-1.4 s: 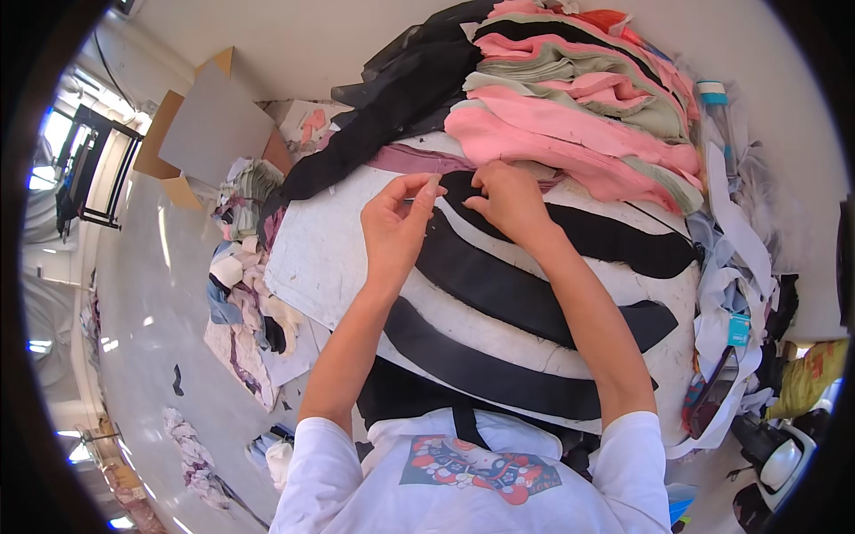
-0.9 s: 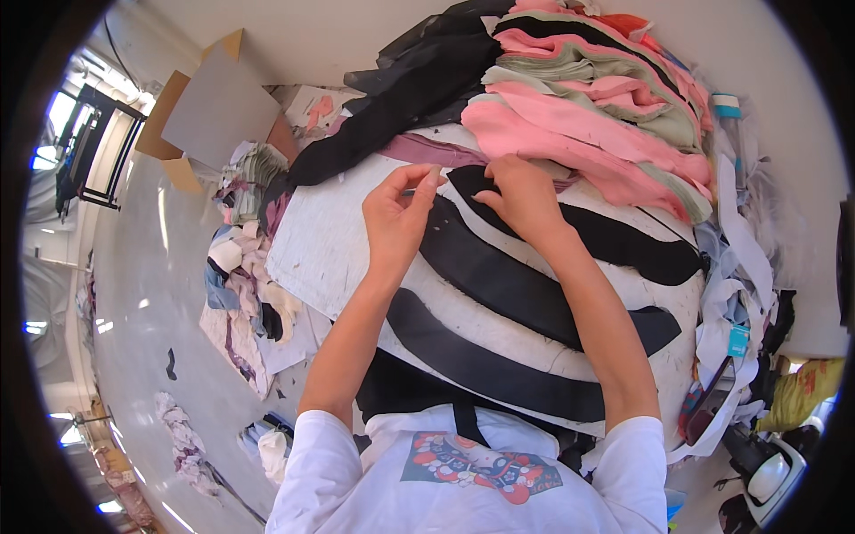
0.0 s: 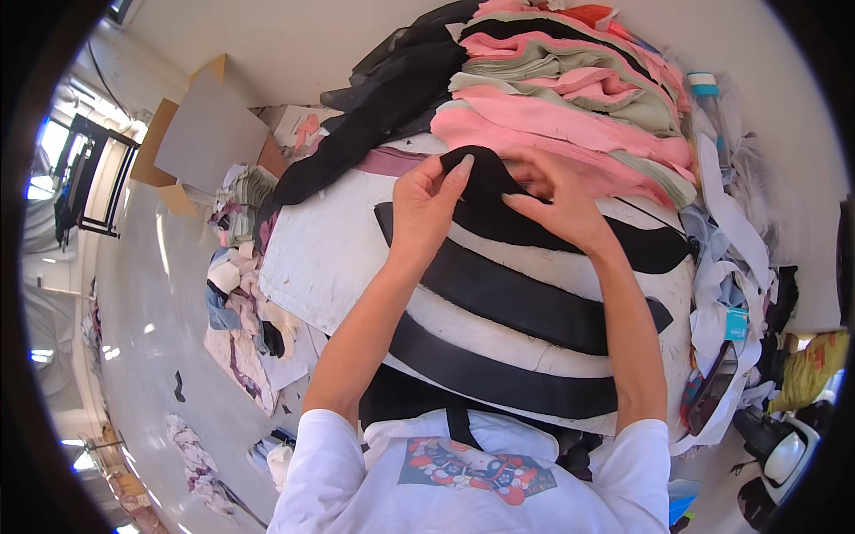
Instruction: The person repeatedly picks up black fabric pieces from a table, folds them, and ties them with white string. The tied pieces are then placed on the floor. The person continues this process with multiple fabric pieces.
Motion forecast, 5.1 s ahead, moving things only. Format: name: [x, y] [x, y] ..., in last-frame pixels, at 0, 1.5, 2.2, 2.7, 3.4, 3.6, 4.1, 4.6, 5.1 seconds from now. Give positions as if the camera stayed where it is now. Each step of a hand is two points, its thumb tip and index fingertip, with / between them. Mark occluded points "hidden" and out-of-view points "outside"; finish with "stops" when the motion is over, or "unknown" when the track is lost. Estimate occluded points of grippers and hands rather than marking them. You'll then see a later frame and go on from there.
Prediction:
black curved fabric strip: [550, 230] [509, 305] [516, 313] [513, 311] [510, 280] stops
sheer dark gray interfacing strip: [501, 382] [501, 382] [501, 382] [501, 382] [501, 382] [436, 354] [467, 346] [474, 336] [502, 322]
left hand: [468, 161]/[474, 164] [450, 239]/[446, 202] [504, 279]/[511, 241] [501, 278]/[509, 240] [352, 276]/[353, 256] [372, 303]/[372, 279] [377, 306]/[368, 275] [405, 289]/[409, 278] [408, 237]/[410, 237]
right hand: [508, 205]/[501, 161] [593, 335]/[596, 300] [635, 326]/[644, 292] [650, 320]/[662, 306] [420, 348]/[427, 337] [424, 332]/[425, 330] [450, 315]/[448, 312] [481, 362]/[475, 298] [618, 375]/[622, 323]

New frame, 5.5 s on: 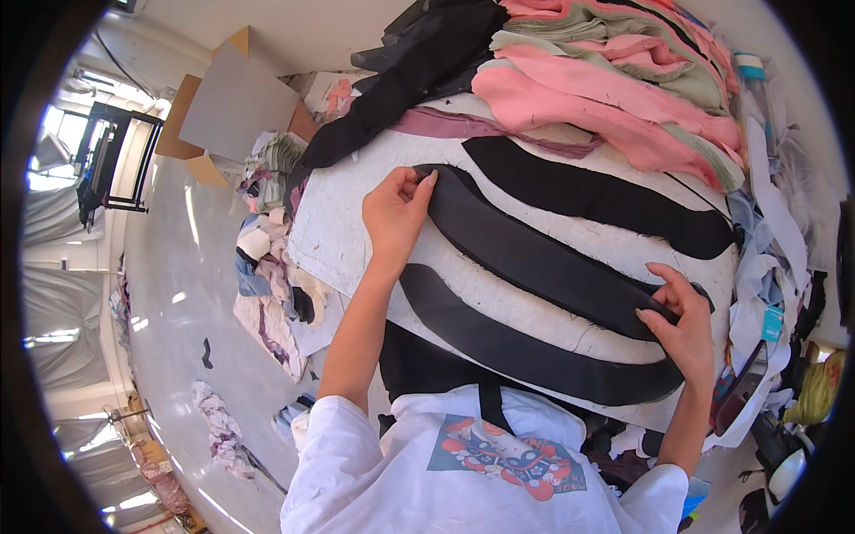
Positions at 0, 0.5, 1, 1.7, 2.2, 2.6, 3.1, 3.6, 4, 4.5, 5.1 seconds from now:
black curved fabric strip: [594, 195] [594, 195] [594, 195] [594, 195] [594, 195] [594, 195] [594, 195] [594, 195] [594, 195] [594, 195] [619, 206]
sheer dark gray interfacing strip: [534, 256] [545, 270] [557, 280] [573, 288] [564, 285] [548, 261] stops
sheer dark gray interfacing strip: [528, 356] [528, 356] [528, 356] [528, 356] [528, 356] [528, 356] [483, 331] [501, 308] [514, 306] [530, 294] [525, 363]
left hand: [431, 175]/[420, 179] [475, 200]/[472, 159] [547, 247]/[555, 198] [572, 279]/[585, 221] [574, 277]/[586, 222] [478, 223]/[472, 174] [417, 276]/[415, 246] [408, 279]/[405, 254] [439, 244]/[444, 236] [429, 205]/[428, 210] [412, 212]/[404, 202]
right hand: [645, 317]/[649, 269] [642, 311]/[651, 263] [658, 311]/[670, 266] [688, 319]/[706, 281] [677, 300]/[679, 297] [622, 304]/[624, 298] [468, 305]/[466, 302] [486, 290]/[483, 285] [561, 345]/[564, 283] [632, 366]/[638, 312] [512, 168]/[518, 161]

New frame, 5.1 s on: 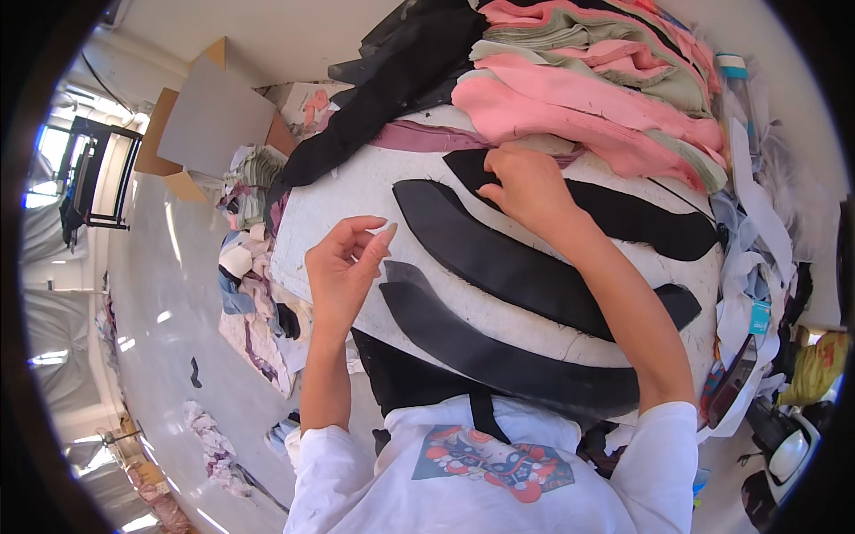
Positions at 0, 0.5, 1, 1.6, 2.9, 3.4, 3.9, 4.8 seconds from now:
black curved fabric strip: [598, 211] [601, 208] [574, 206] [511, 279] [533, 290] [502, 277] [506, 279] [520, 268]
sheer dark gray interfacing strip: [505, 366] [505, 366] [505, 366] [505, 366] [505, 366] [505, 366] [505, 366] [461, 339]
left hand: [391, 233]/[382, 222] [429, 173]/[439, 189] [497, 139]/[495, 140] [408, 205]/[406, 207] [506, 251]/[516, 210] [603, 307]/[617, 261] [603, 306]/[617, 262] [390, 290]/[390, 265]
right hand: [489, 181]/[494, 173] [498, 164]/[500, 164] [630, 227]/[631, 179] [604, 346]/[604, 302] [638, 308]/[645, 268] [664, 317]/[676, 279] [681, 309]/[693, 287] [441, 320]/[441, 316]

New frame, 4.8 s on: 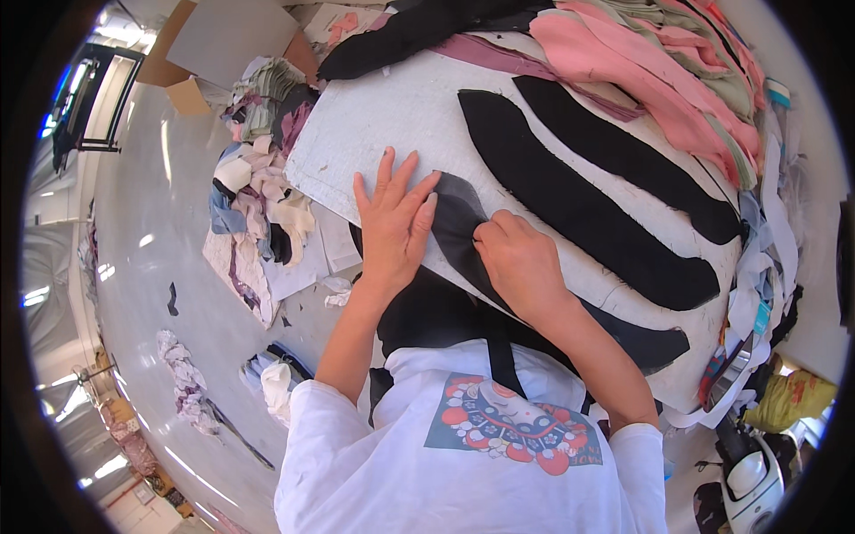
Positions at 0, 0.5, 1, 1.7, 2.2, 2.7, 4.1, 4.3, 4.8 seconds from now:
black curved fabric strip: [628, 155] [628, 155] [628, 155] [628, 155] [628, 155] [628, 155] [628, 155] [639, 169] [612, 161]
sheer dark gray interfacing strip: [486, 275] [506, 270] [524, 251] [554, 220] [562, 231] [569, 243] [584, 235] [576, 223] [576, 223]
left hand: [431, 203]/[435, 178] [426, 196]/[417, 175] [464, 169]/[472, 167] [467, 109]/[454, 115] [515, 141]/[524, 105] [578, 233]/[602, 188] [585, 239]/[604, 191] [543, 214]/[551, 192] [519, 117]/[517, 107]
right hand: [479, 247]/[481, 242] [504, 235]/[505, 226] [572, 301]/[574, 234] [673, 296]/[680, 248] [668, 285]/[680, 238] [686, 294]/[705, 253] [621, 167]/[626, 163] [558, 114]/[564, 107] [582, 95]/[580, 93]

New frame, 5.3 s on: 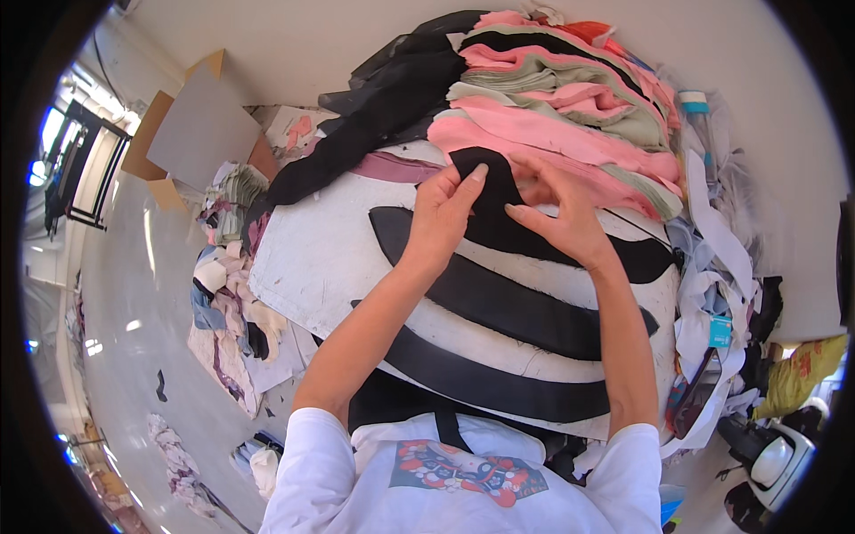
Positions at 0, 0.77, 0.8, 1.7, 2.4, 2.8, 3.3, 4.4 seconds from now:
black curved fabric strip: [541, 240] [482, 303] [479, 302] [497, 314] [508, 318] [508, 318] [495, 295] [495, 295]
sheer dark gray interfacing strip: [484, 382] [484, 382] [484, 382] [484, 382] [484, 382] [484, 382] [484, 382] [452, 348]
left hand: [481, 168]/[490, 178] [392, 239]/[392, 243] [391, 235]/[391, 241] [444, 264]/[441, 219] [507, 321]/[520, 263] [509, 322]/[519, 263] [441, 275]/[440, 228] [387, 324]/[391, 315]
right hand: [517, 208]/[520, 164] [582, 361]/[579, 328] [580, 358]/[577, 325] [607, 341]/[605, 300] [627, 340]/[640, 303] [637, 328]/[650, 309] [563, 337]/[566, 329] [439, 332]/[434, 321]

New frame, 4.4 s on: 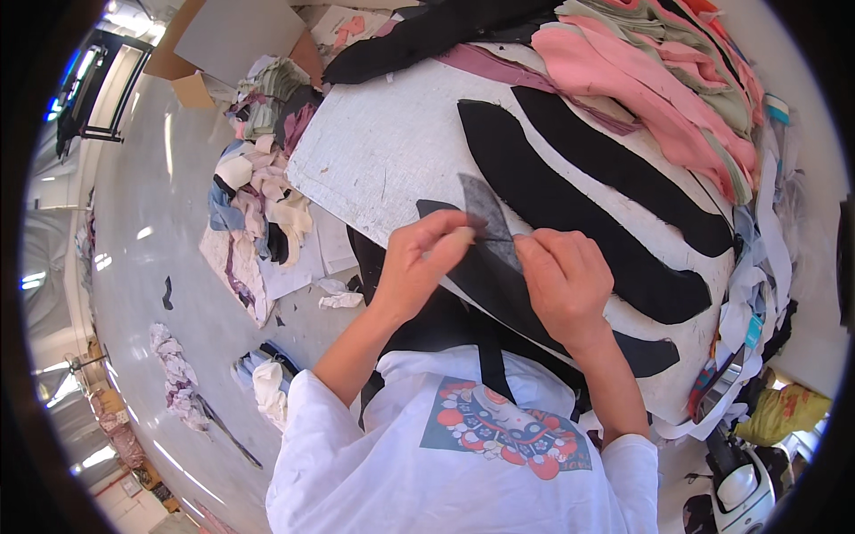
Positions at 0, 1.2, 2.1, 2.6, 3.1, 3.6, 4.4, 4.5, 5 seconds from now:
black curved fabric strip: [625, 167] [625, 167] [625, 167] [625, 167] [625, 167] [625, 167] [625, 167] [625, 167] [643, 183]
sheer dark gray interfacing strip: [514, 274] [574, 233] [582, 255] [580, 252] [580, 233] [566, 216] stops
left hand: [465, 232]/[468, 223] [499, 134]/[504, 103] [575, 239]/[603, 203] [575, 241]/[603, 205] [543, 207]/[561, 163] [478, 140]/[464, 106] [434, 219]/[431, 184] [432, 220]/[429, 183] [432, 182]/[432, 152]
right hand: [523, 252]/[524, 238] [654, 300]/[665, 251] [687, 310]/[705, 275] [690, 297]/[706, 283] [646, 286]/[652, 282] [589, 250]/[594, 246] [479, 254]/[483, 256] [476, 257]/[481, 255] [554, 118]/[559, 113]

